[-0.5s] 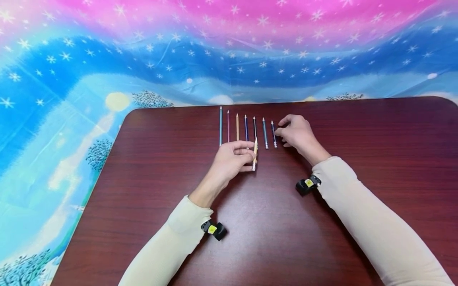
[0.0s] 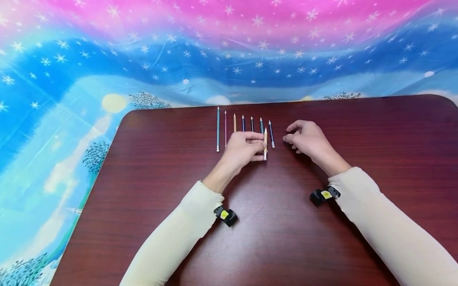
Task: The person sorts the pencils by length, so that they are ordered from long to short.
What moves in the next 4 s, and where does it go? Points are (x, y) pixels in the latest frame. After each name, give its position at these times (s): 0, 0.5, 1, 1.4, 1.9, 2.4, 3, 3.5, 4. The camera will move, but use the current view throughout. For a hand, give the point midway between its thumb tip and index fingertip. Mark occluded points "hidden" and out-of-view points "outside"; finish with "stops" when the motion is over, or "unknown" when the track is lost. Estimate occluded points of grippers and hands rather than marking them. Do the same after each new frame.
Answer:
short yellow pencil: (266, 144) (278, 136) (284, 133) (287, 134) (288, 136) (286, 135) (283, 135) stops
left hand: (269, 140) (281, 134) (288, 132) (291, 133) (291, 137) (286, 136) stops
right hand: (287, 134) (307, 143) (316, 147) (319, 148) (322, 148) stops

